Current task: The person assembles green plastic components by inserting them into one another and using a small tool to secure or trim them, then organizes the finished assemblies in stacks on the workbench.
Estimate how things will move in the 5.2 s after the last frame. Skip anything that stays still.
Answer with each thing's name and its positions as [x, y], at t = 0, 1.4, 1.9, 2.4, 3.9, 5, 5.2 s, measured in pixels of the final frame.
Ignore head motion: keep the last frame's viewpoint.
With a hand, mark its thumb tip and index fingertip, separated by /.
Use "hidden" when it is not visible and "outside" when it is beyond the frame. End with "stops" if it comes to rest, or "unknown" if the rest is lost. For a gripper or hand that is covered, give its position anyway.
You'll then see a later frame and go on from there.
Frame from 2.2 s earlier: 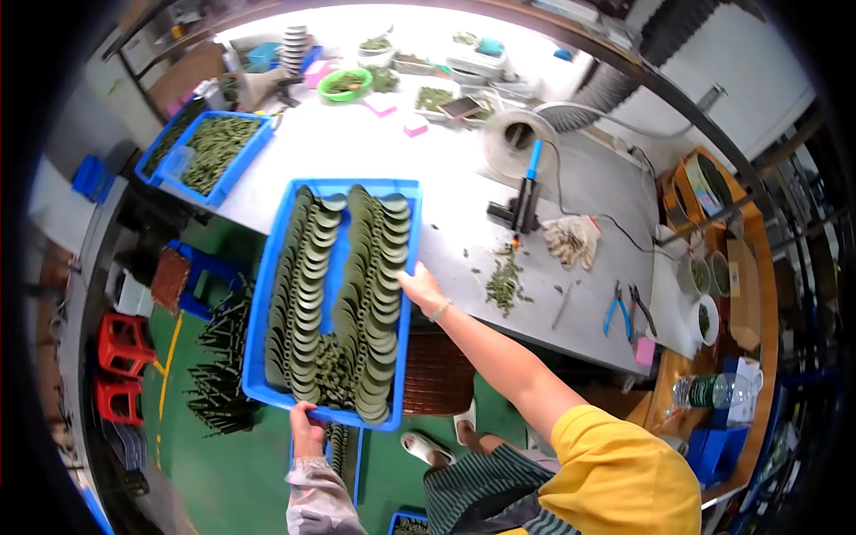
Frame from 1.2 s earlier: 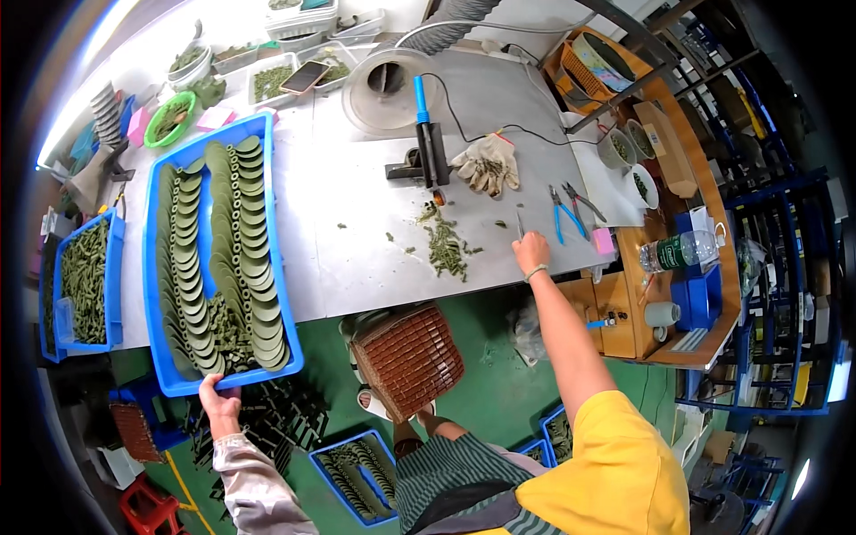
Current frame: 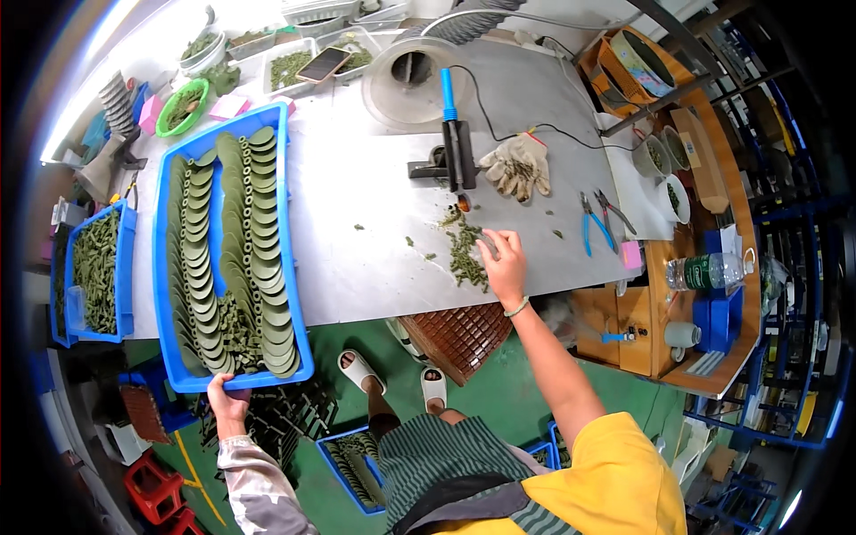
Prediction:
large blue plastic tray of propellers: [230, 251] [218, 236] [223, 230] [222, 236] [225, 226] stops
slim metal trimming knife: [487, 243] [359, 270] [283, 246] [276, 237] [354, 226] [376, 212] [372, 219]
stack of five green propellers: hidden hidden hidden [263, 296] [255, 306] [329, 255] [331, 252]
left hand: [227, 373]/[225, 377] [286, 376]/[280, 341] [291, 353]/[273, 327] [281, 340]/[264, 319] [221, 336]/[232, 322] [296, 281]/[310, 268] [299, 280]/[312, 266]
right hand: [481, 244]/[486, 236] [382, 294]/[367, 275] [296, 259]/[311, 225] [282, 250]/[290, 224] [381, 232]/[358, 224] [383, 242]/[376, 232] [376, 250]/[369, 238]

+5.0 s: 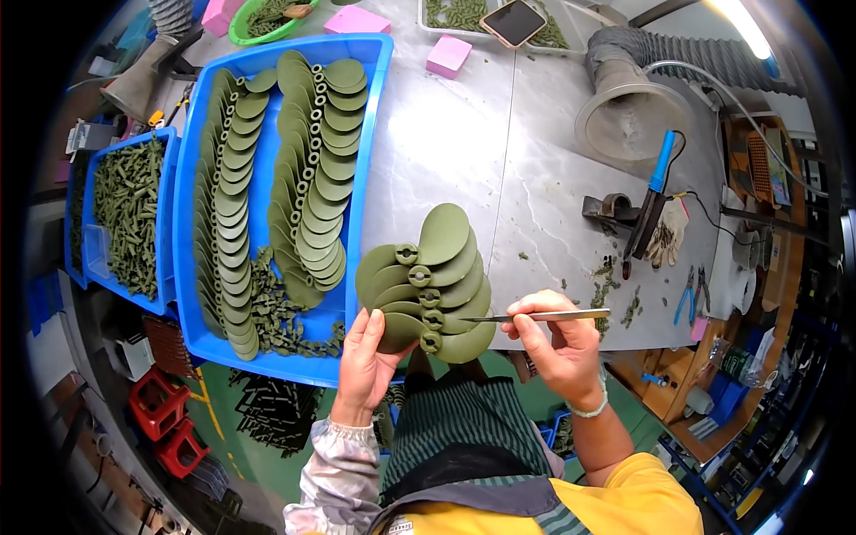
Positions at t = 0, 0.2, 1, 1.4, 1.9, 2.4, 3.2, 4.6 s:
slim metal trimming knife: [542, 317] [531, 323] [526, 351] [525, 320] [516, 337] [512, 345] [530, 342] [512, 342]
stack of five green propellers: [425, 288] [428, 284] [423, 292] [421, 314] [425, 325] [425, 330] [427, 327] [412, 309]
left hand: [375, 311]/[393, 289] [378, 309]/[396, 288] [373, 322]/[387, 297] [370, 348]/[378, 321] [375, 362]/[382, 333] [376, 366]/[383, 338] [376, 356]/[385, 328] [361, 337]/[376, 312]
right hand: [518, 322]/[513, 307] [506, 328]/[502, 313] [488, 352]/[480, 343] [500, 321]/[491, 300] [491, 332]/[484, 318] [487, 345]/[480, 332] [506, 342]/[497, 330] [485, 335]/[473, 321]

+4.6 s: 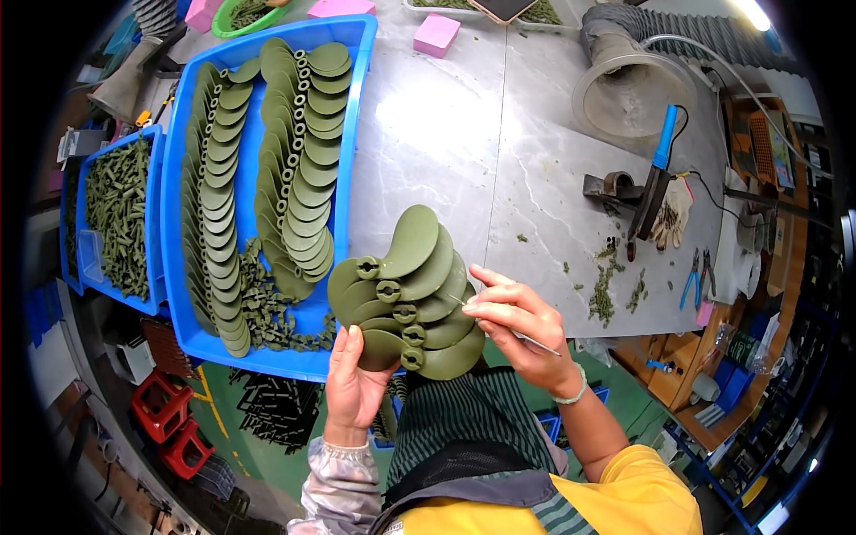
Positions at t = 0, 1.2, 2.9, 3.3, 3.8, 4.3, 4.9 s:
slim metal trimming knife: [511, 330] [506, 343] [530, 358] [544, 310] [507, 209] [493, 252] [489, 282]
stack of five green propellers: [404, 297] [397, 292] [406, 270] [498, 179] [504, 155] stops
stack of six green propellers: [294, 246] [294, 246] [294, 246] [294, 246] [294, 246] [294, 246] [275, 233]
left hand: [352, 329]/[367, 302] [342, 331]/[359, 305] [350, 311]/[360, 283] [463, 184]/[472, 176] [480, 175]/[461, 147] [328, 296]/[295, 253] [309, 260]/[292, 226]
right hand: [481, 324]/[468, 309] [478, 338]/[467, 323] [507, 357]/[499, 345] [556, 317]/[540, 303] [505, 213]/[499, 188] [489, 261]/[475, 237] [483, 285]/[465, 263]

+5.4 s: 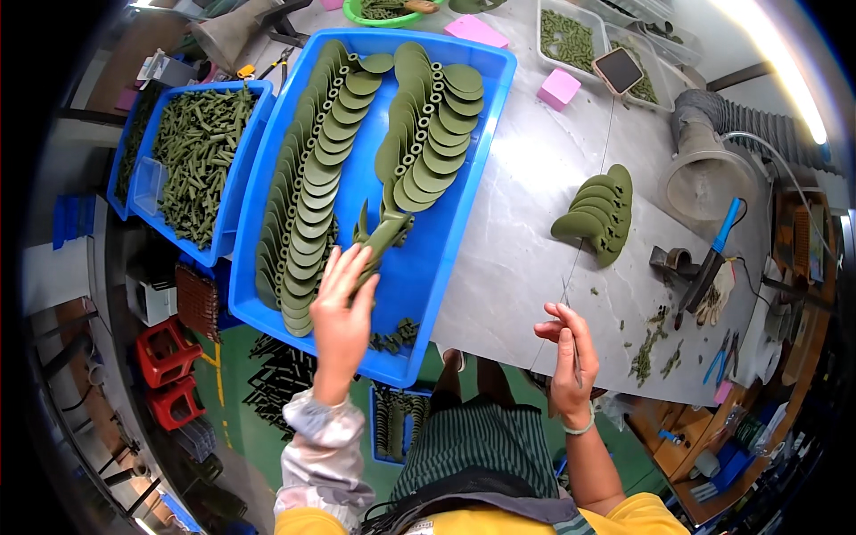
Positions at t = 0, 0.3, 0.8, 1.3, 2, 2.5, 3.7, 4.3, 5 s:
slim metal trimming knife: [571, 334] [574, 327] [556, 363] [569, 370] [556, 375] [549, 367] [546, 385] [538, 377] [538, 393]
stack of six green propellers: [379, 238] [353, 280] [435, 330] [462, 336] [468, 337] [467, 334] [455, 337] [453, 338] [447, 331]
left hand: [371, 279]/[365, 249] [306, 308]/[318, 285] [379, 362]/[390, 334] [407, 357]/[417, 334] [412, 347]/[428, 326] [415, 358]/[426, 336] [401, 356]/[415, 334] [402, 362]/[415, 337] [393, 347]/[409, 324]
right hand: [564, 332]/[557, 306] [582, 332]/[563, 299] [527, 356]/[523, 340] [535, 358]/[532, 343] [524, 364]/[522, 351] [505, 362]/[513, 351] [501, 377]/[504, 369] [494, 368]/[499, 360] [508, 382]/[506, 370]

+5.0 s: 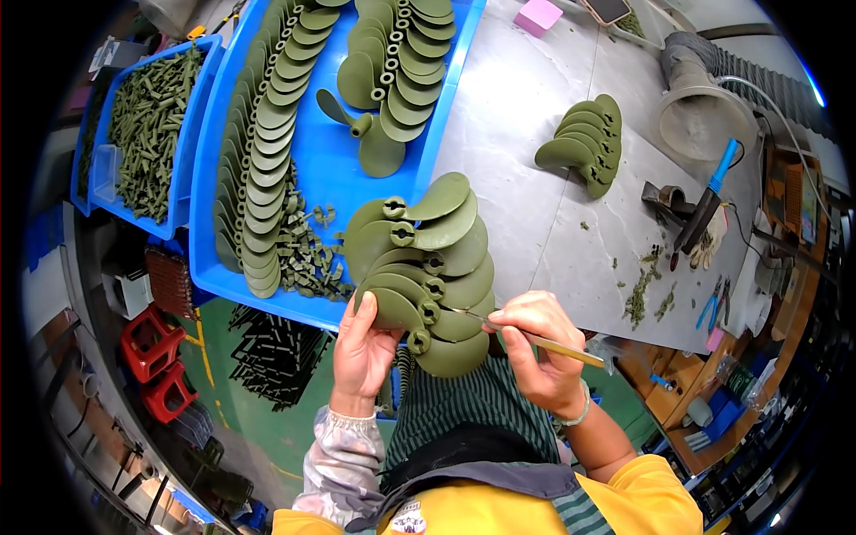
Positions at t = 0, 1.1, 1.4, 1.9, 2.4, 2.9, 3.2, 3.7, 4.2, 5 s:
slim metal trimming knife: [535, 340] [537, 374] [556, 336] [550, 359] [556, 321] [554, 314] [554, 319] [557, 327] [578, 311] [571, 327]
stack of six green propellers: [424, 274] [443, 257] [437, 256] [430, 259] [437, 278] [442, 283] [444, 284] [442, 288] [453, 288] [460, 294]
left hand: [365, 298]/[381, 270] [401, 299]/[404, 271] [393, 296]/[400, 266] [370, 296]/[386, 269] [369, 310]/[393, 281] [373, 314]/[393, 283] [374, 316]/[393, 286] [376, 318]/[393, 288] [399, 334]/[400, 296] [408, 340]/[409, 299]
right hand: [499, 329]/[495, 315] [493, 356]/[494, 348] [546, 330]/[523, 321] [519, 341]/[517, 324] [521, 303]/[522, 282] [518, 302]/[516, 284] [517, 307]/[514, 287] [517, 316]/[515, 299] [542, 299]/[542, 278] [532, 310]/[536, 293]

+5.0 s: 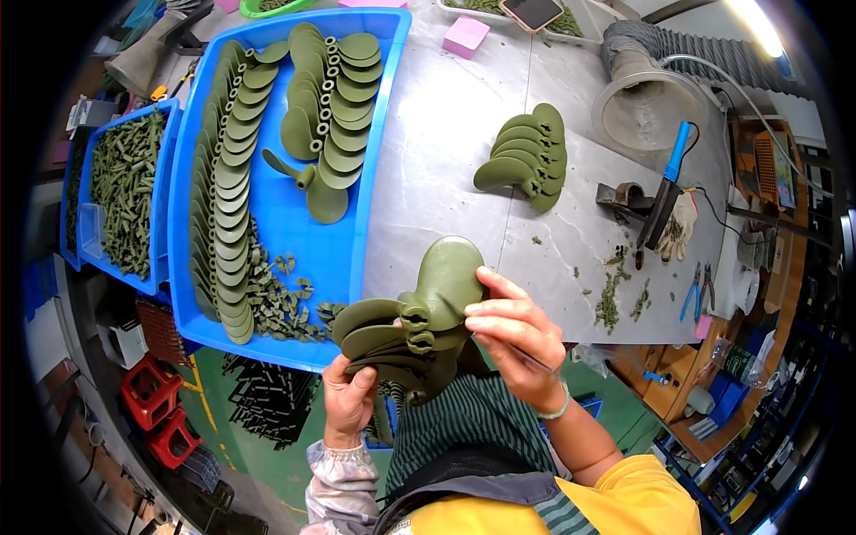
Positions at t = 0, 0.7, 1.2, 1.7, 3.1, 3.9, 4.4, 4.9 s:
slim metal trimming knife: [512, 348] [515, 346] [502, 347] [492, 336] [488, 361] [502, 376] [476, 382] [477, 383]
stack of six green propellers: [413, 325] [409, 322] [401, 315] [404, 314] [395, 305] [389, 300] stops
left hand: [369, 373]/[367, 335] [364, 358]/[366, 326] [358, 353]/[362, 323] [360, 351]/[364, 321] [336, 336]/[356, 312] [335, 335]/[348, 309] stops
right hand: [473, 335]/[469, 319] [485, 336]/[480, 325] [461, 326]/[454, 312] [457, 330]/[452, 315] [458, 347]/[453, 335] [466, 363]/[464, 351] [448, 367]/[445, 353] [449, 370]/[446, 356]

